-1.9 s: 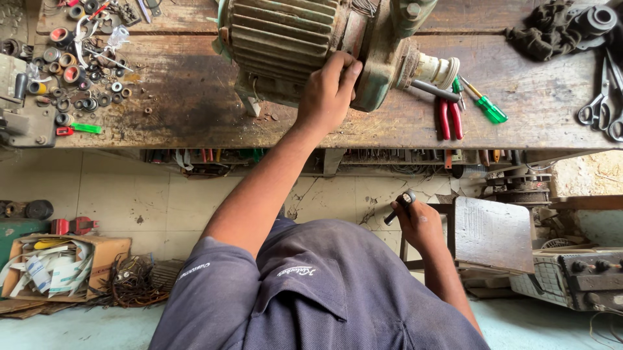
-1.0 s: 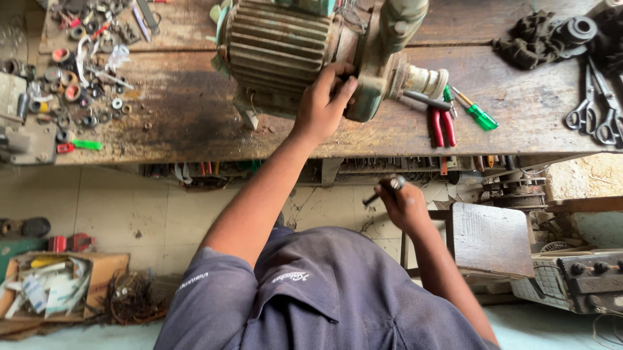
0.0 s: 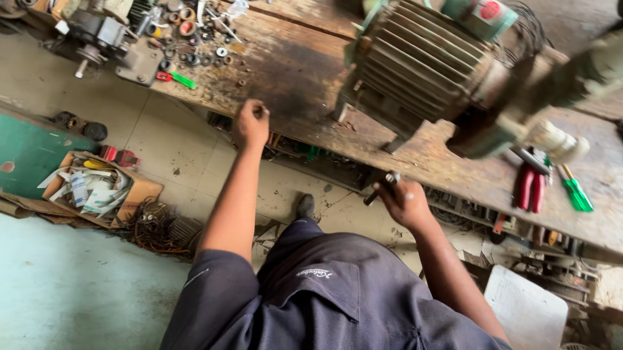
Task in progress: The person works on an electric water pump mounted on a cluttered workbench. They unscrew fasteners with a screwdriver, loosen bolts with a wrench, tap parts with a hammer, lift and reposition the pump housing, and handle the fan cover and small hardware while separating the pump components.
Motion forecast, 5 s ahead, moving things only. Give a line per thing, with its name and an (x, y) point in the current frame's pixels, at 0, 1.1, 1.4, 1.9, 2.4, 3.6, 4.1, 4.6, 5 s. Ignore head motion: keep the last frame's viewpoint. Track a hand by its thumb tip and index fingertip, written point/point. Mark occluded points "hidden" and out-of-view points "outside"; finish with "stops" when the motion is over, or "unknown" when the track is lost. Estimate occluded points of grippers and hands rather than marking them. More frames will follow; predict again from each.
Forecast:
steel ring wrench: (381, 190) (355, 197) (372, 222) (417, 250) (426, 274) (501, 178) (522, 175) stops
small green-handled screwdriver: (548, 165) (548, 165) (548, 165) (548, 165) (548, 165) (548, 165) (548, 165) (518, 197) (491, 225)
small rusty nut: (258, 111) (235, 87) stops
left hand: (267, 107)/(261, 102) (362, 169)/(372, 176) (393, 186)/(396, 177) (437, 150)/(439, 131) (444, 136)/(448, 127) (343, 185)/(345, 187) (312, 197)/(313, 198) (352, 204)/(353, 206) (371, 179)/(373, 179)
right hand: (377, 187)/(384, 189) (346, 208)/(351, 196) (347, 235)/(363, 218) (402, 259)/(410, 252) (412, 279)/(417, 273) (526, 183)/(506, 173) (569, 165)/(572, 165) unknown

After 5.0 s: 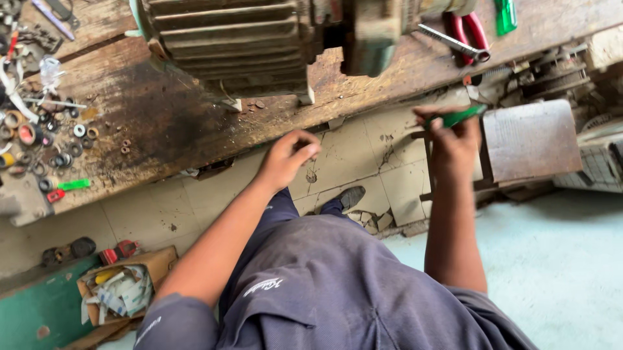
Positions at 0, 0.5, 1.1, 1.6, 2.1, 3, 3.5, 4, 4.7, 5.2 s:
small green-handled screwdriver: (450, 119) (346, 140) (345, 112) (349, 119) (352, 125) (345, 116) (344, 117) (339, 117) (342, 94) (339, 88)
left hand: (313, 149)/(316, 146) (301, 143)/(304, 126) (298, 146)/(294, 142) (301, 146)/(294, 140) (299, 145)/(292, 139) (298, 144)/(293, 139) (305, 148)/(301, 140) (302, 145)/(298, 136) stops
right hand: (434, 124)/(445, 109) (347, 142)/(366, 138) (341, 113)/(358, 117) (353, 119)/(369, 119) (347, 127)/(372, 132) (344, 110)/(361, 121) (346, 113)/(389, 127) (345, 117)/(370, 141) (346, 104)/(364, 120) (345, 100)/(365, 109)

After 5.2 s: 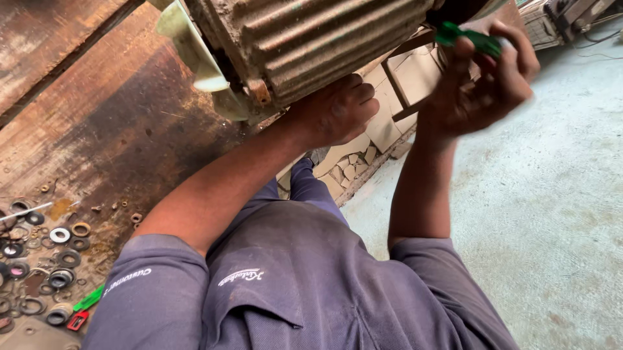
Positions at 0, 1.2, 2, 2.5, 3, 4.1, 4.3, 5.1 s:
small green-handled screwdriver: (459, 37) (449, 19) (418, 18) (403, 29) (419, 24) (392, 30) (399, 30) (388, 29)
left hand: (360, 118)/(355, 113) (365, 118)/(359, 112) (358, 112)/(354, 98) (385, 63)/(377, 41) outside (372, 11)/(374, 1) (374, 12)/(375, 4) (376, 4)/outside
right hand: (460, 49)/(501, 51) (464, 29)/(507, 30) (437, 19)/(474, 14) (416, 23)/(444, 17) outside outside outside outside

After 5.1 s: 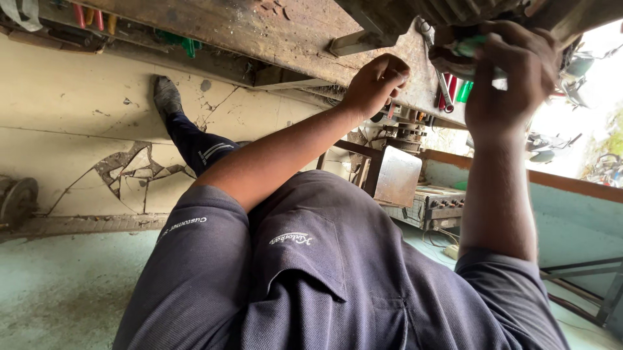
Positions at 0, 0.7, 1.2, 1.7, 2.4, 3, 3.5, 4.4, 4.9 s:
steel ring wrench: (439, 76) (439, 76) (439, 76) (439, 76) (433, 83) (389, 151) (382, 137) (364, 93) (361, 90)
small green-handled screwdriver: (469, 46) (455, 48) (491, 118) (453, 88) stops
left hand: (407, 75)/(407, 76) (405, 74)/(404, 74) (338, 89)/(337, 91) (314, 105)/(311, 106) (326, 97)/(321, 98) (356, 84)/(365, 89) (360, 83)/(367, 70) (357, 93)/(382, 52) (351, 89)/(377, 52)
right hand: (490, 45)/(485, 49) (479, 46)/(478, 45) (524, 132)/(535, 135) (470, 95)/(476, 92) (414, 89)/(422, 87) (355, 176)/(353, 167) (339, 177)/(340, 158) (305, 127)/(309, 118) (300, 113)/(307, 109)

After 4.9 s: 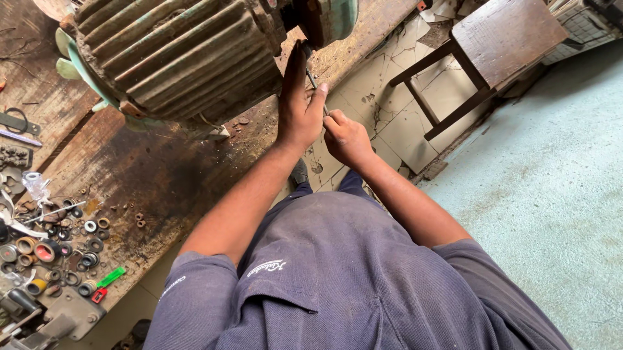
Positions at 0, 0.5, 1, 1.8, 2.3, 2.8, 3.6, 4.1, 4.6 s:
steel ring wrench: (317, 94) (316, 95) (316, 95) (318, 102) (370, 132) (416, 112) (422, 102) (414, 57) (346, 102)
left hand: (324, 85)/(304, 44) (324, 87)/(310, 40) (328, 89)/(310, 35) (328, 89)/(307, 34) (311, 50)/(310, 36) (304, 37)/(304, 40) (304, 28)/(311, 33) (311, 87)/(319, 98) (313, 83)/(299, 62)
right hand: (326, 129)/(325, 123) (321, 128)/(322, 108) (324, 99)/(318, 112) (318, 103)/(315, 112) (367, 140)/(367, 143) (411, 122)/(414, 128) (412, 108)/(418, 109) (400, 75)/(399, 71) (349, 116)/(344, 110)

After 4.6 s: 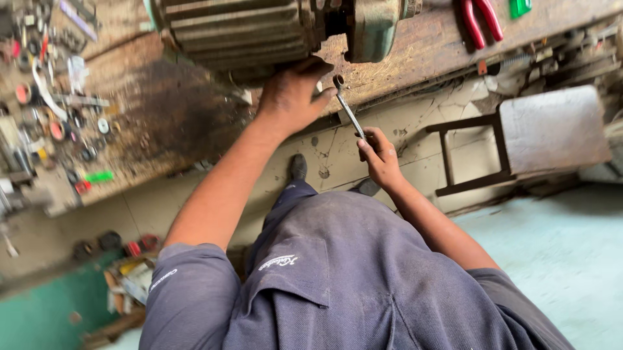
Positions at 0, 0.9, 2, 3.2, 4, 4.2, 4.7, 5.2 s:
steel ring wrench: (354, 122) (341, 114) (335, 111) (313, 157) (327, 158) (352, 154) (359, 138) (364, 156)
left hand: (334, 93)/(330, 70) (334, 106)/(345, 61) (331, 94)/(346, 59) (283, 111)/(289, 116) (293, 123)/(296, 127) (308, 135)/(311, 137) (304, 156)/(310, 156) (320, 163)/(325, 165)
right hand: (357, 137)/(356, 130) (340, 132)/(338, 127) (345, 144)/(336, 146) (298, 205)/(299, 198) (328, 206)/(332, 204) (346, 225)/(345, 220) (444, 121)/(415, 122) (403, 162)/(406, 147)

